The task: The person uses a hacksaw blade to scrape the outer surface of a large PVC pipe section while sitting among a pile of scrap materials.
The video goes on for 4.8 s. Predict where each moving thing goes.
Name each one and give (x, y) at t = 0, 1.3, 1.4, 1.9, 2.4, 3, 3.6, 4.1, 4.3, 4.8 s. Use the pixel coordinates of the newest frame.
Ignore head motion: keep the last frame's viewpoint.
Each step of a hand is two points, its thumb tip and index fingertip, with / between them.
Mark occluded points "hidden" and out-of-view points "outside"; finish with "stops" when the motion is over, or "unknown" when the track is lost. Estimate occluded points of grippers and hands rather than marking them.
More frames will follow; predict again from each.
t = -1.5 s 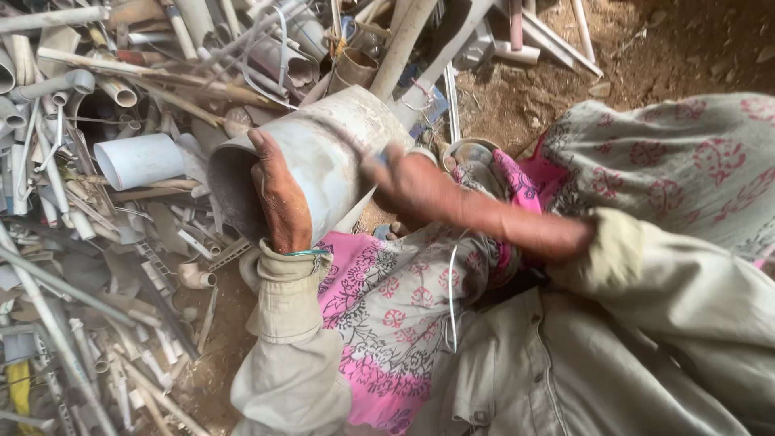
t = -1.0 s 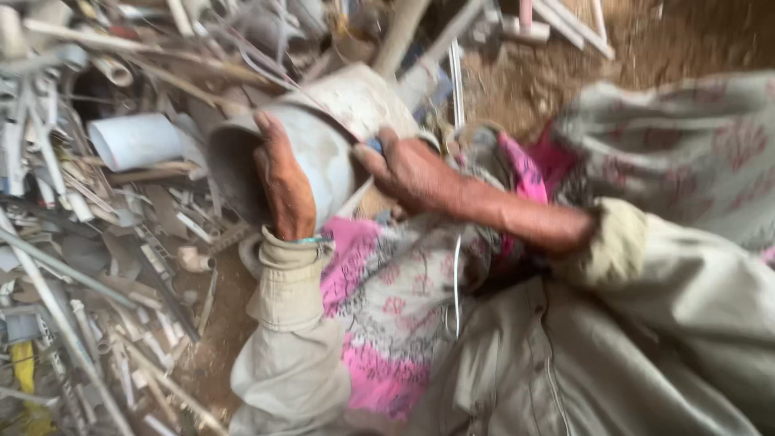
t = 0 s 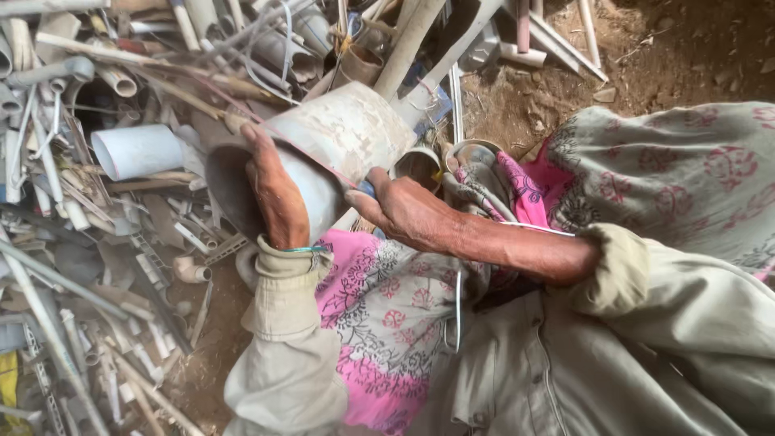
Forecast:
large grey PVC pipe section: (311, 163) (312, 148) (310, 151) (306, 153) (313, 156) (312, 159) (310, 153) (311, 155) (311, 144) (307, 156)
red hacksaw blade with blue grip: (279, 138) (283, 103) (278, 101) (298, 104) (258, 128) (255, 129) (253, 123) (335, 86) (252, 126) (342, 75)
left hand: (270, 141)/(252, 116) (219, 141)/(224, 132) (215, 134)/(225, 125) (228, 141)/(217, 128) (220, 139)/(210, 124) (218, 142)/(222, 119) (220, 140)/(219, 122) (218, 143)/(214, 137) (220, 140)/(202, 120) (213, 148)/(212, 142)
right hand: (360, 181)/(372, 171) (352, 169)/(380, 161) (348, 182)/(375, 172) (359, 162)/(382, 159) (345, 178)/(369, 168) (340, 175)/(366, 166) (349, 165)/(371, 156) (367, 144)/(383, 154) (355, 191)/(371, 180) (373, 143)/(383, 141)

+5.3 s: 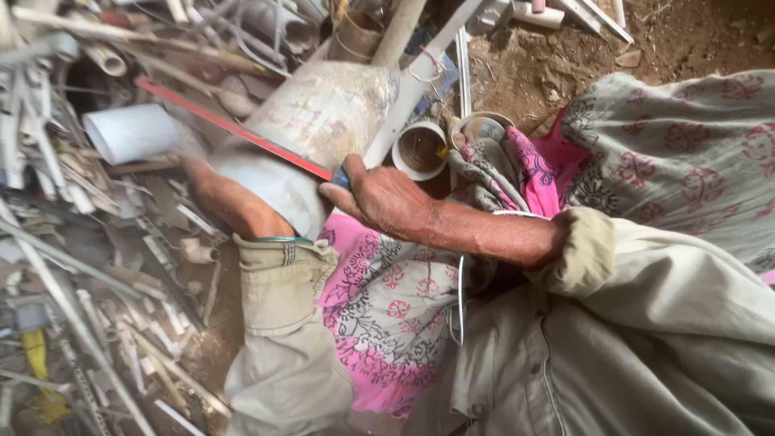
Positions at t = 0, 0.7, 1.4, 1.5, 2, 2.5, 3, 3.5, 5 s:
red hacksaw blade with blue grip: (240, 131) (238, 126) (261, 97) (242, 122) (318, 67) (236, 113) (265, 87) (272, 100) (243, 120)
left hand: (176, 151)/(191, 122) (175, 143)/(189, 128) (177, 143)/(189, 131) (167, 146)/(186, 122) (187, 137)/(199, 126) (202, 142)/(204, 120) (198, 139)/(212, 116) (201, 148)/(206, 121) (168, 128)/(194, 98)
right hand: (343, 188)/(364, 173) (332, 189)/(355, 173) (339, 174)/(366, 162) (331, 181)/(358, 165) (360, 147)/(376, 141) (337, 176)/(361, 161) (341, 170)/(370, 162) (346, 165)/(376, 158) (346, 191)/(367, 181)

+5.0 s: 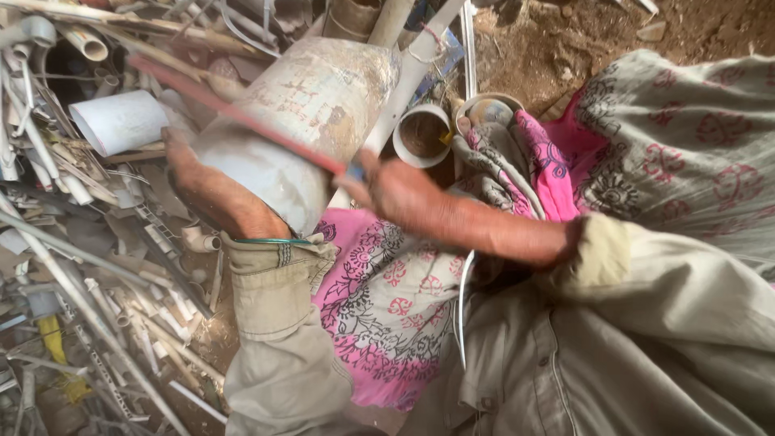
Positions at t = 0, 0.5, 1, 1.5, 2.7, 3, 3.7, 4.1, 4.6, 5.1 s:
large grey PVC pipe section: (294, 130) (298, 140) (295, 133) (299, 142) (307, 132) (312, 136) (320, 161) (300, 157) (309, 151) (308, 152)
red hacksaw blade with blue grip: (240, 116) (316, 68) (240, 112) (303, 87) (310, 78) (288, 106) (324, 108) (344, 47) (309, 62) (309, 64)
left hand: (161, 129)/(188, 96) (226, 148)/(218, 117) (219, 145)/(221, 119) (235, 138)/(246, 117) (284, 172)/(268, 132) (277, 160)/(253, 127) (281, 141)/(313, 136) (249, 137)/(304, 149) (284, 132)/(317, 116) (283, 131)/(316, 121)
right hand: (348, 186)/(370, 175) (368, 126)/(388, 124) (356, 197)/(369, 167) (369, 136)/(395, 136) (369, 136)/(390, 136) (362, 170)/(382, 157) (404, 162)/(415, 168) (397, 103)/(409, 130) (384, 120)/(393, 124) (375, 121)/(393, 156)

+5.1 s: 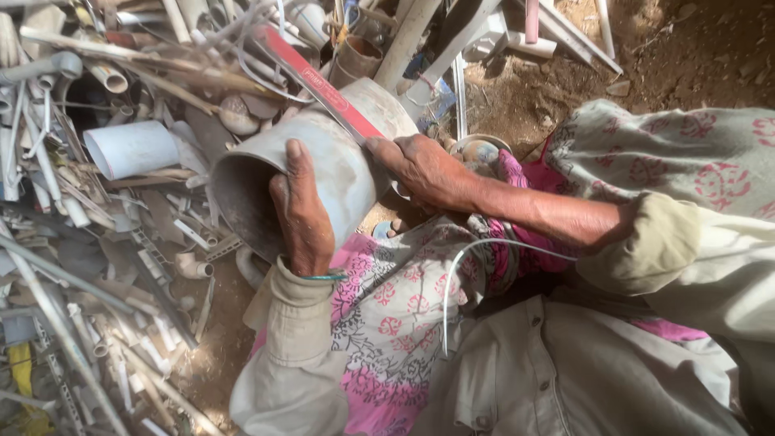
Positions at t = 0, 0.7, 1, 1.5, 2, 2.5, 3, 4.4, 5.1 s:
large grey PVC pipe section: (315, 165) (319, 157) (316, 151) (315, 171) (316, 154) (329, 169) (334, 166) (305, 160) (305, 151)
red hacksaw blade with blue grip: (320, 87) (287, 97) (278, 96) (360, 73) (279, 99) (351, 78) (349, 73) (310, 122) (270, 142)
left hand: (294, 142)/(323, 138) (281, 136)/(328, 145) (275, 135)/(313, 164) (290, 162)/(318, 138) (278, 139)/(320, 176) (329, 160)/(357, 161) (352, 167)/(372, 186) (188, 150)/(211, 147) (175, 151)/(215, 128)
right hand: (377, 141)/(393, 175) (374, 155)/(387, 181) (373, 142)/(389, 171) (392, 128)/(403, 154) (378, 155)/(386, 173) (404, 136)/(391, 126) (404, 122)/(423, 162) (368, 180)/(386, 168) (356, 207)/(378, 194)

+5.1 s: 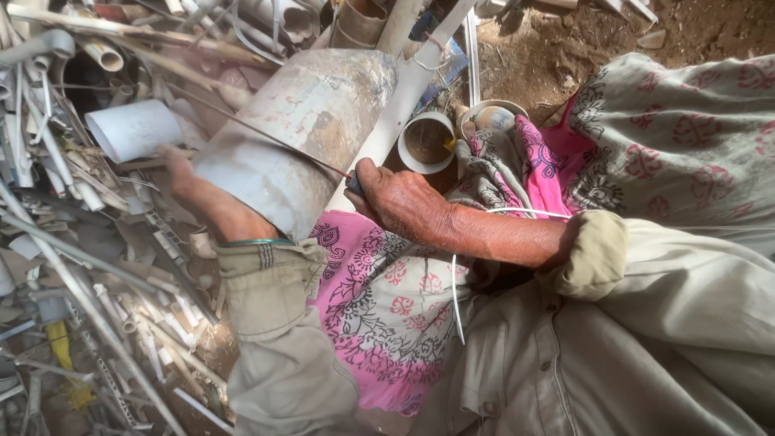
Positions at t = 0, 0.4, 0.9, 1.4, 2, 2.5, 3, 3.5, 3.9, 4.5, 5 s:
large grey PVC pipe section: (295, 137) (292, 133) (302, 137) (298, 133) (308, 137) (310, 131) (303, 131) (304, 134) (300, 134) (315, 132) (299, 134)
red hacksaw blade with blue grip: (257, 131) (283, 100) (296, 129) (256, 164) (316, 85) (295, 103) (310, 93) (285, 103) (310, 95) (364, 73) (282, 116)
left hand: (160, 146)/(201, 118) (241, 148)/(234, 130) (202, 126)/(218, 106) (233, 158)/(193, 124) (236, 146)/(244, 139) (223, 118)/(274, 155) (216, 130)/(262, 133) (247, 127)/(224, 104) (240, 127)/(294, 129) (244, 124)/(282, 129) (213, 136)/(226, 131)
right hand: (351, 193)/(373, 178) (362, 173)/(378, 154) (394, 184)/(401, 170) (369, 212)/(380, 200) (381, 154)/(398, 147) (382, 168)/(399, 159) (390, 157)/(383, 135) (354, 172)/(374, 171) (381, 153)/(386, 157) (385, 171)/(394, 139) (374, 183)/(369, 157)

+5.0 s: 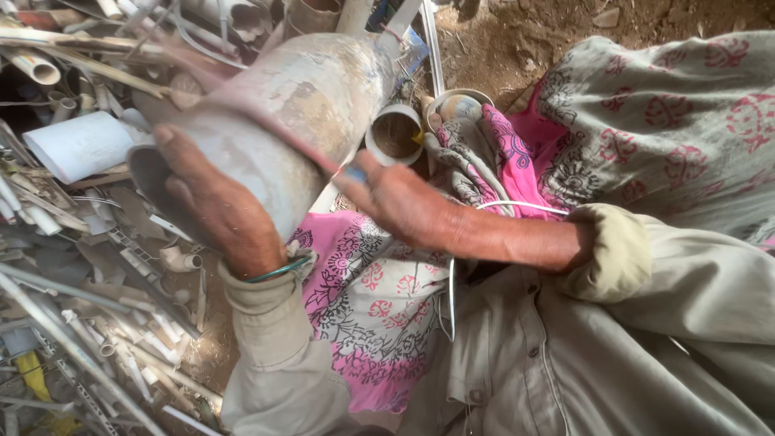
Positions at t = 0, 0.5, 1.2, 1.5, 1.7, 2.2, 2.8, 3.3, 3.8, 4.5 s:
large grey PVC pipe section: (274, 131) (266, 121) (260, 119) (262, 108) (266, 115) (258, 112) (281, 121) (283, 119) (289, 117) (287, 125)
red hacksaw blade with blue grip: (252, 111) (213, 95) (193, 106) (185, 95) (314, 45) (224, 99) (310, 52) (221, 78) (318, 44) (322, 38)
left hand: (174, 140)/(189, 132) (191, 167)/(145, 137) (163, 140)/(144, 116) (131, 131)/(99, 104) (126, 149)/(107, 124) (161, 138)/(125, 109) (179, 134)/(163, 121) (188, 116)/(230, 113) (191, 129)/(209, 137) (204, 129)/(235, 124)
right hand: (359, 179)/(351, 152) (362, 175)/(344, 145) (356, 191)/(357, 168) (331, 189)/(341, 172) (333, 160)/(352, 153) (332, 169)/(347, 160) (352, 109)/(372, 118) (336, 149)/(346, 139) (349, 117)/(362, 103) (359, 103)/(373, 99)

